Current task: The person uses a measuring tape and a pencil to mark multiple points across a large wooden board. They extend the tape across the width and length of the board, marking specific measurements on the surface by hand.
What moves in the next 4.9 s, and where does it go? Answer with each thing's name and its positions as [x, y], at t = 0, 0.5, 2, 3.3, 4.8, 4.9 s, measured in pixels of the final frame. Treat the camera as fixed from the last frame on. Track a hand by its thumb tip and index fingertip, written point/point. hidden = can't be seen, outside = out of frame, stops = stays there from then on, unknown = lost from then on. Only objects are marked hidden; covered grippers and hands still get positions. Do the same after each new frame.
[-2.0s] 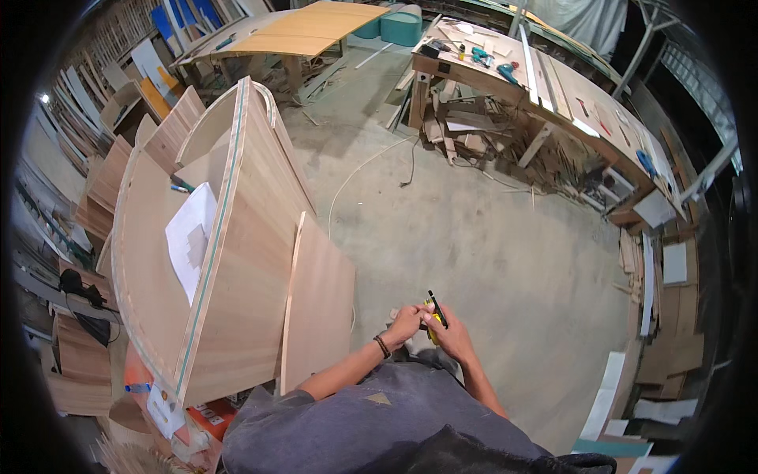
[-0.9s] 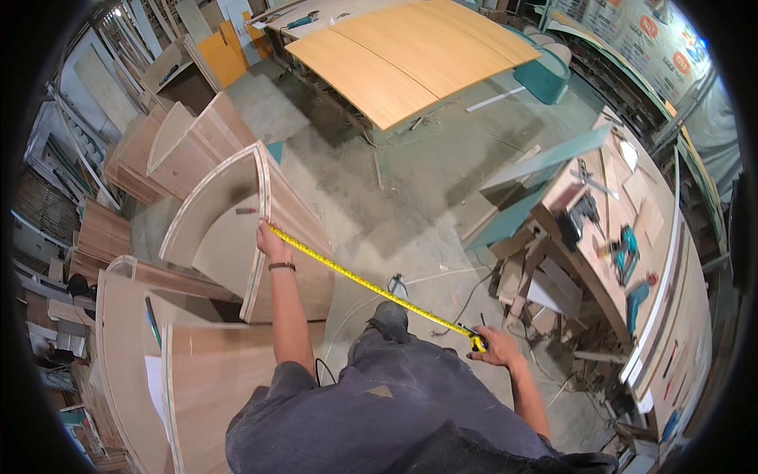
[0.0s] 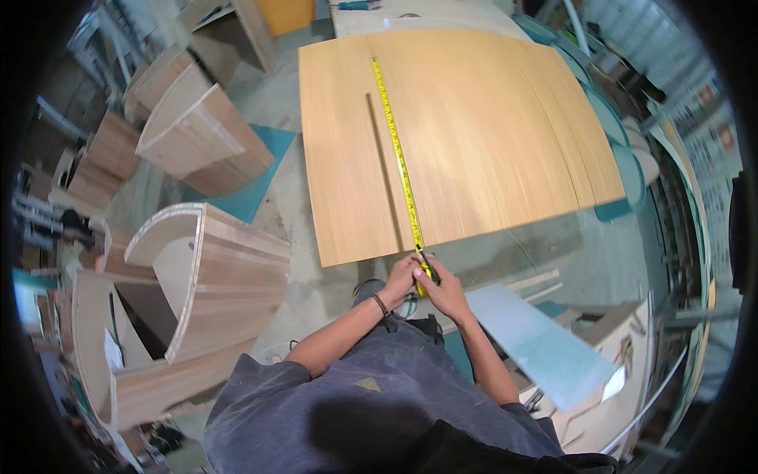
yellow tape measure: [422, 286] [406, 222] [390, 289] [396, 283] [392, 265] [392, 265]
dark green pencil: [428, 265] [401, 169] [349, 73] [348, 80] [343, 104] [343, 104]
left hand: [420, 262]/[427, 265] [397, 200]/[405, 205] [373, 261]/[384, 274] [376, 252]/[389, 268] [378, 283]/[392, 300] [378, 284]/[392, 301]
right hand: [418, 273]/[427, 258] [398, 183]/[405, 190] [354, 85]/[362, 84] [353, 92]/[361, 92] [352, 108]/[358, 111] [352, 108]/[358, 111]

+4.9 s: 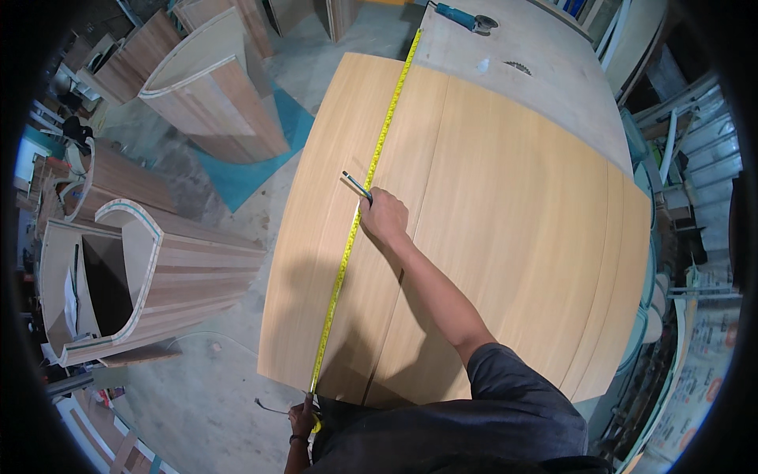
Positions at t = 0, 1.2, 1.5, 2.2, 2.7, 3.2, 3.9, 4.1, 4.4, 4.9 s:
yellow tape measure: [315, 423] [312, 423] [312, 420] [310, 419] [292, 415] [268, 398] [283, 394] [291, 386] [318, 346] [395, 329]
dark green pencil: [356, 186] [363, 173] [364, 171] [386, 189] [489, 350] [390, 420] [374, 402] [390, 405] [404, 431] [390, 426]
left hand: [308, 396]/[317, 411] [310, 394]/[317, 409] [310, 392]/[318, 409] [311, 388]/[314, 395] [315, 392]/[312, 397] [299, 399]/[289, 393] [315, 396]/[305, 391] [324, 391]/[314, 381] [349, 360]/[339, 342] [400, 340]/[400, 319]
right hand: [364, 200]/[373, 203] [363, 190]/[374, 188] [364, 189]/[376, 187] [371, 205]/[373, 206] [472, 346]/[463, 338] [375, 415]/[368, 416] [348, 402]/[357, 397] [364, 402]/[370, 399] [400, 421]/[394, 417] [385, 414]/[382, 410]

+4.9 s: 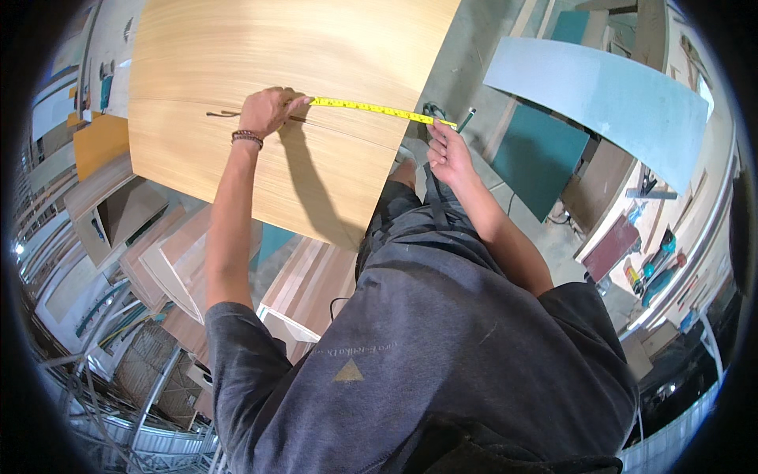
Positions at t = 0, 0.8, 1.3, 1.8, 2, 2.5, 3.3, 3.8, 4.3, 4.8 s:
yellow tape measure: [288, 109] [291, 96] [290, 98] [291, 99] [291, 100] [290, 104] [216, 98] stops
dark green pencil: [464, 121] [451, 129] [453, 126] [454, 128] [454, 129] [448, 133] [460, 126] [454, 115] stops
left hand: [307, 101]/[295, 99] [313, 88]/[295, 89] [313, 90]/[297, 89] [312, 91]/[297, 91] [313, 93]/[296, 93] [314, 94]/[302, 93] [242, 74]/[232, 77] stops
right hand: [438, 123]/[436, 125] [419, 125]/[420, 130] [418, 123]/[420, 128] [418, 124]/[418, 130] [418, 123]/[418, 130] [420, 125]/[421, 131] [425, 123]/[427, 129] [423, 110]/[421, 119] stops

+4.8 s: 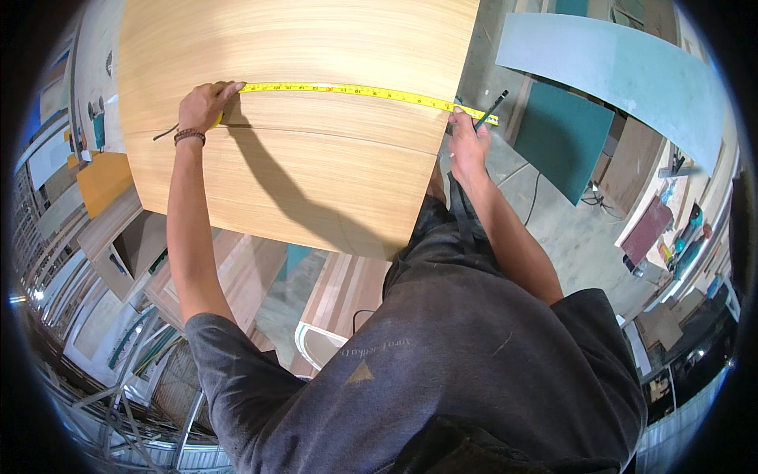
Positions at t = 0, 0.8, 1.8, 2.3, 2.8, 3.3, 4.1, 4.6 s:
yellow tape measure: [218, 118] [220, 117] [222, 114] [229, 104] [212, 93] [213, 93] [208, 104] [207, 100]
dark green pencil: [490, 110] [493, 109] [494, 107] [499, 104] [531, 199] hidden hidden hidden
left hand: [242, 85]/[228, 90] [249, 83]/[229, 95] [250, 82]/[223, 90] [252, 74]/[228, 82] [254, 69]/[234, 72] [256, 68]/[235, 70] [248, 77]/[227, 84] [248, 76]/[227, 86]
right hand: [457, 110]/[457, 117] [459, 111]/[460, 113] [460, 111]/[460, 112] [473, 108]/[461, 114] [522, 203]/[525, 212] [554, 287]/[562, 299] [543, 173]/[547, 190] [467, 84]/[471, 105]

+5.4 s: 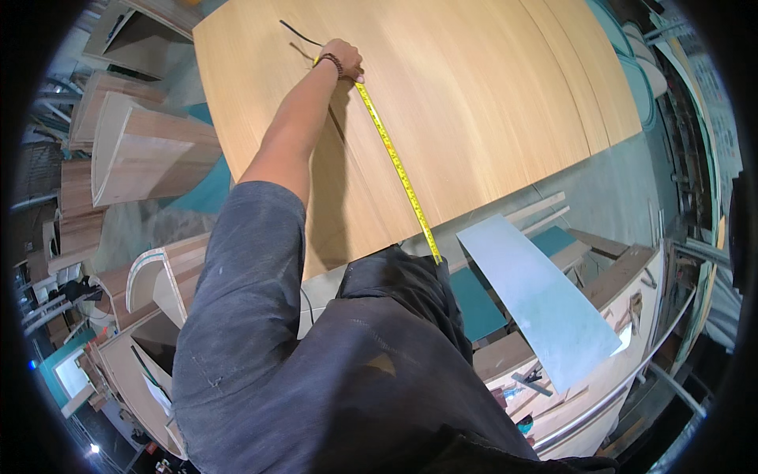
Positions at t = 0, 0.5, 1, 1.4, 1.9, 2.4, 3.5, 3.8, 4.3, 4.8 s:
yellow tape measure: [320, 60] [319, 91] [272, 214] [283, 282] [251, 319] [226, 304] [187, 38] [203, 28] [202, 33] [207, 37]
dark green pencil: hidden hidden hidden [370, 240] [248, 280] [283, 260] [333, 271] [333, 278] [318, 255] [308, 253]
left hand: [363, 82]/[348, 70] [344, 94]/[331, 85] [288, 183]/[283, 191] [260, 255]/[281, 259] [228, 298]/[249, 302] [233, 285]/[239, 291] [200, 39]/[199, 36] [208, 27]/[203, 26] [205, 29]/[197, 27] [208, 34]/[201, 28]
right hand: [446, 224]/[436, 237] [449, 253]/[441, 267] [441, 281]/[441, 296] [360, 251]/[370, 261] [237, 290]/[244, 285] [264, 260]/[266, 270] [326, 260]/[320, 256] [324, 266]/[321, 265] [316, 246]/[309, 247] [306, 246]/[301, 246]

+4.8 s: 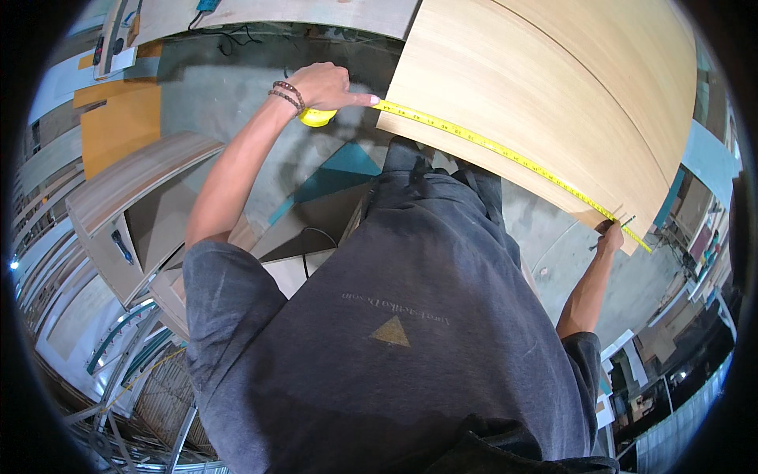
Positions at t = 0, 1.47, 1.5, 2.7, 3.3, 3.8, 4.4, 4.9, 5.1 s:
yellow tape measure: [316, 116] [337, 109] [337, 109] [323, 112] [314, 110] [327, 109] stops
left hand: [373, 106]/[325, 109] [380, 108]/[375, 116] [380, 108]/[376, 116] [352, 101]/[342, 106] [357, 101]/[338, 106] [375, 108]/[371, 114] stops
right hand: [616, 220]/[610, 222] [617, 224]/[608, 227] [618, 225]/[609, 228] [605, 222]/[599, 224] [600, 220]/[594, 222] [612, 225]/[605, 228] stops

